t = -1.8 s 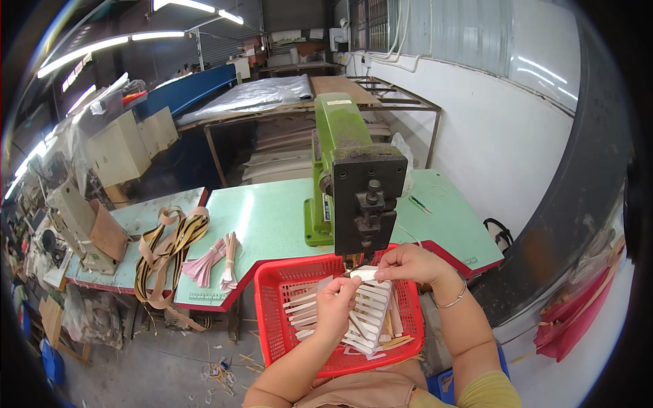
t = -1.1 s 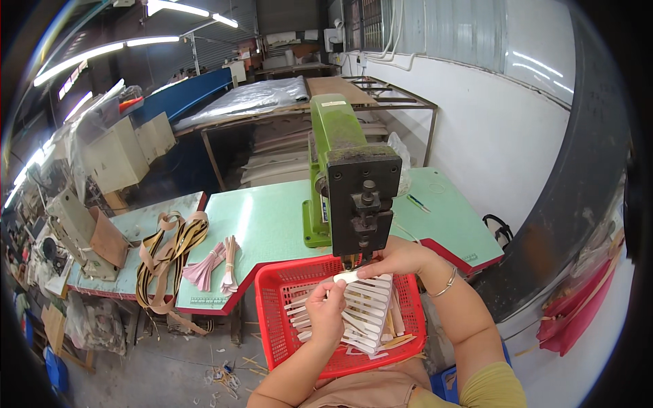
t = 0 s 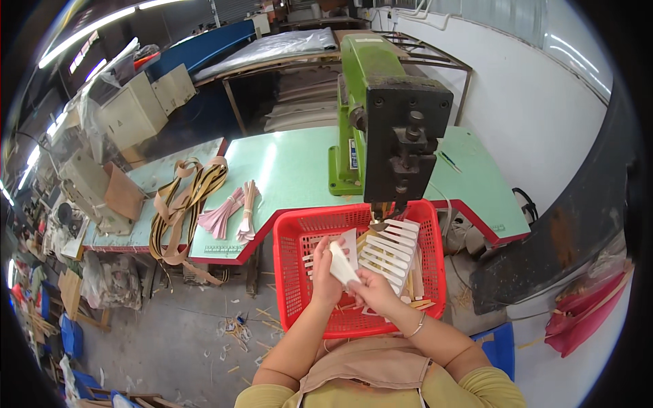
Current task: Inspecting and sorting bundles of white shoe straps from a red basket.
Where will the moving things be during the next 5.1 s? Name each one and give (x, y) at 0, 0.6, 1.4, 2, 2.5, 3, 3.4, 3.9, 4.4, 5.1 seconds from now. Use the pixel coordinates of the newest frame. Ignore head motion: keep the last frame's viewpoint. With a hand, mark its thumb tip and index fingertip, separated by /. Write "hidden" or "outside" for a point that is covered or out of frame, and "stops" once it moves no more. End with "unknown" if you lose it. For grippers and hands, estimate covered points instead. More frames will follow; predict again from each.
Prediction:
small bunch of loose white straps: (343, 267) (299, 177) (296, 184) (296, 184) (296, 184) (296, 184) (296, 184) (300, 183) stops
comb-like sheet of white straps: (326, 267) (342, 267) (373, 287) (389, 304) (395, 296) (387, 286) (406, 270) (391, 321) (337, 296) (355, 308)
left hand: (332, 252)/(335, 243) (309, 182)/(290, 169) (357, 295)/(355, 256) (367, 284)/(364, 278) (377, 253)/(374, 249) (371, 246)/(369, 245) (369, 236)/(367, 236) (299, 194)/(292, 180) (299, 190)/(292, 180) (300, 188)/(292, 178)
right hand: (349, 284)/(347, 281) (368, 272)/(358, 264) (376, 275)/(370, 271) (379, 289)/(378, 261) (401, 247)/(393, 246) (405, 242)/(396, 242) (406, 236)/(394, 235) (401, 293)/(398, 297) (345, 292)/(336, 294) (404, 247)/(412, 240)

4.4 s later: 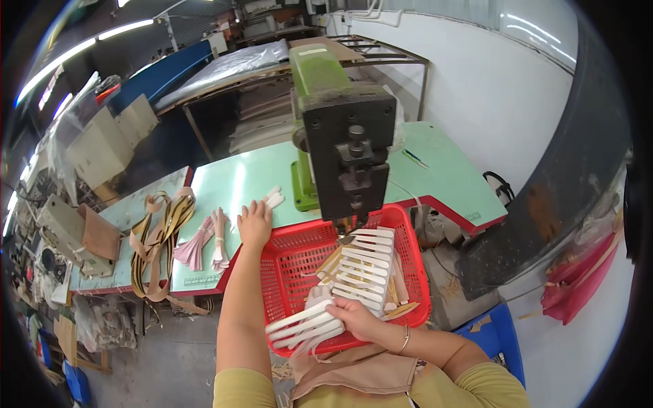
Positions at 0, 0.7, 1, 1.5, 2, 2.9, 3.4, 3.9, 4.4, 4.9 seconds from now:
comb-like sheet of white straps: (311, 322) (329, 339) stops
comb-like sheet of white straps: (364, 267) (363, 272) (362, 270) (364, 267) (364, 275) (350, 282) (339, 278) (335, 280) (342, 279) (340, 280)
left hand: (269, 211)/(261, 201) (270, 209)/(261, 200) (265, 208)/(259, 199) (265, 207)/(261, 194) (355, 264)/(352, 260) (327, 250)/(330, 252) (314, 254)/(318, 255) (308, 263)/(313, 263) (318, 264)/(324, 263) (311, 262)/(320, 261)
right hand: (329, 307)/(321, 310) (383, 252)/(390, 244) (386, 250)/(387, 249) (391, 242)/(388, 241) (385, 247)/(379, 246) (371, 246)/(358, 246) (360, 250)/(348, 252) (353, 252)/(343, 255) (360, 247)/(353, 255) (356, 250)/(350, 256)

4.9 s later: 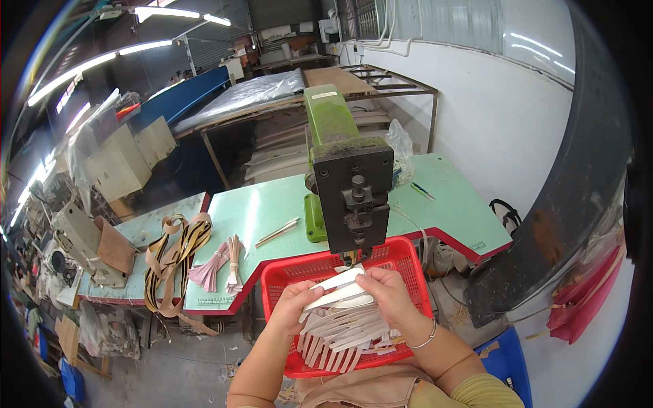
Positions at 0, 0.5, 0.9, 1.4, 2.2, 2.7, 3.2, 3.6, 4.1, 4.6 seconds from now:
comb-like sheet of white straps: (344, 305) (341, 308) (346, 310) (352, 308) (366, 306) (376, 300) (374, 285) (375, 293) (396, 253) (392, 251)
left hand: (318, 289)/(327, 288) (315, 289)/(323, 288) (319, 299)/(326, 298) (334, 299)/(340, 298) (350, 277)/(353, 280) (350, 279)/(353, 280) (355, 279)/(357, 280) (354, 281)/(357, 281) (356, 279)/(359, 280) (359, 277)/(361, 284)
right hand: (360, 279)/(355, 284) (358, 279)/(351, 283) (357, 277)/(351, 284) (357, 276)/(357, 284) (373, 277)/(369, 276) (372, 268)/(372, 264) (381, 246)/(382, 243) (387, 273)/(360, 289) (397, 260)/(399, 244) (388, 253)/(388, 219)

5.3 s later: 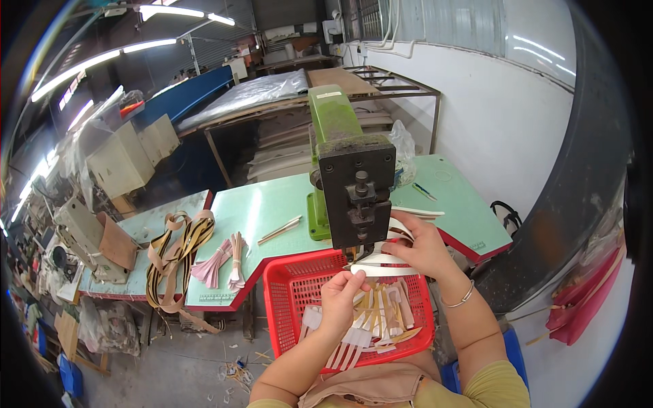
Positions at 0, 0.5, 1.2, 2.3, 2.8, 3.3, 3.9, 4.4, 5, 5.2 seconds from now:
comb-like sheet of white straps: (392, 247) (393, 247) (395, 229) (396, 261) (359, 302) (346, 292) (338, 299) (341, 305) stops
left hand: (359, 274)/(361, 282) (360, 275)/(363, 282) (353, 273)/(353, 281) (369, 279)/(369, 277) (355, 289)/(355, 287) (340, 268)/(338, 273) (323, 269)/(322, 275) (326, 274)/(325, 282) (320, 280)/(320, 286) (321, 287)/(322, 293)
right hand: (389, 247)/(390, 216) (389, 246)/(388, 216) (378, 243)/(370, 217) (386, 269)/(392, 258) (373, 282)/(366, 277) (371, 272)/(362, 270) (363, 274)/(357, 276) (365, 272)/(362, 276) (359, 272)/(357, 277) (358, 272)/(356, 276)

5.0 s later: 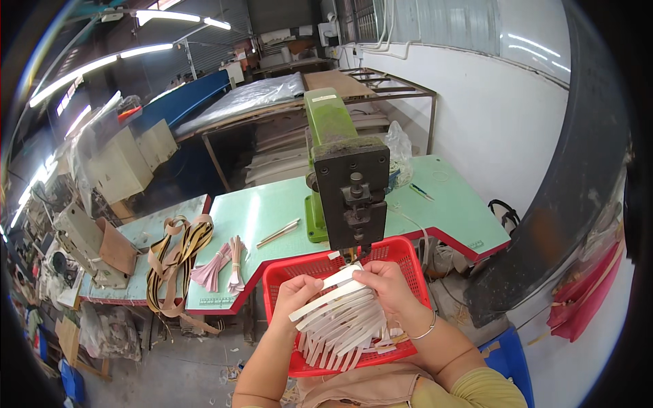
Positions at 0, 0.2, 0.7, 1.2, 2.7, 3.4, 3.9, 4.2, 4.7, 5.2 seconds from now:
comb-like sheet of white straps: (340, 309) (343, 309) (364, 305) (366, 300) (393, 249) (396, 217) (391, 216) (379, 257) (377, 287) (350, 298)
left hand: (318, 282)/(318, 288) (320, 289)/(321, 295) (338, 304)/(340, 306) (352, 278)/(353, 280) (358, 274)/(360, 279) (353, 273)/(354, 282) (334, 272)/(335, 281) (327, 279)/(324, 280) (365, 289)/(365, 290) (345, 275)/(343, 280)
right hand: (357, 273)/(355, 278) (356, 273)/(354, 278) (356, 272)/(362, 271) (379, 261)/(382, 272) (382, 249)/(384, 238) (376, 244)/(363, 237) (360, 251)/(349, 237) (373, 236)/(370, 232) (387, 288)/(390, 286) (373, 270)/(369, 273)

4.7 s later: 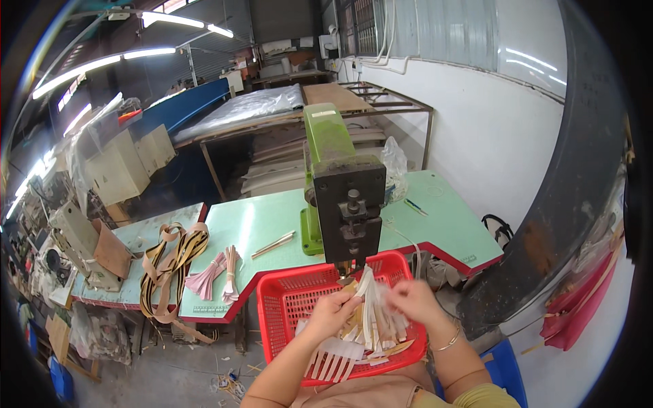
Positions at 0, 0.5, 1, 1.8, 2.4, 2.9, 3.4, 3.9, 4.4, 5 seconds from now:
comb-like sheet of white straps: (371, 298) (345, 308) (339, 311) (335, 319) (355, 316) (364, 316) (364, 309) (368, 300) (381, 288) (392, 262)
left hand: (360, 300)/(360, 301) (340, 286)/(338, 291) (333, 282)/(331, 288) (314, 292)/(315, 298) (327, 310)/(329, 313) (336, 310)/(337, 311) (346, 287)/(347, 289) (347, 288)/(347, 289) (349, 288)/(349, 290) (353, 286)/(354, 293)
right hand: (381, 299)/(384, 298) (368, 282)/(364, 284) (365, 284)/(360, 286) (348, 287)/(347, 289) (353, 284)/(355, 284) (352, 285)/(355, 273) (375, 278)/(374, 293) (373, 293)/(356, 294) (384, 280)/(381, 282) (379, 256)/(380, 250)

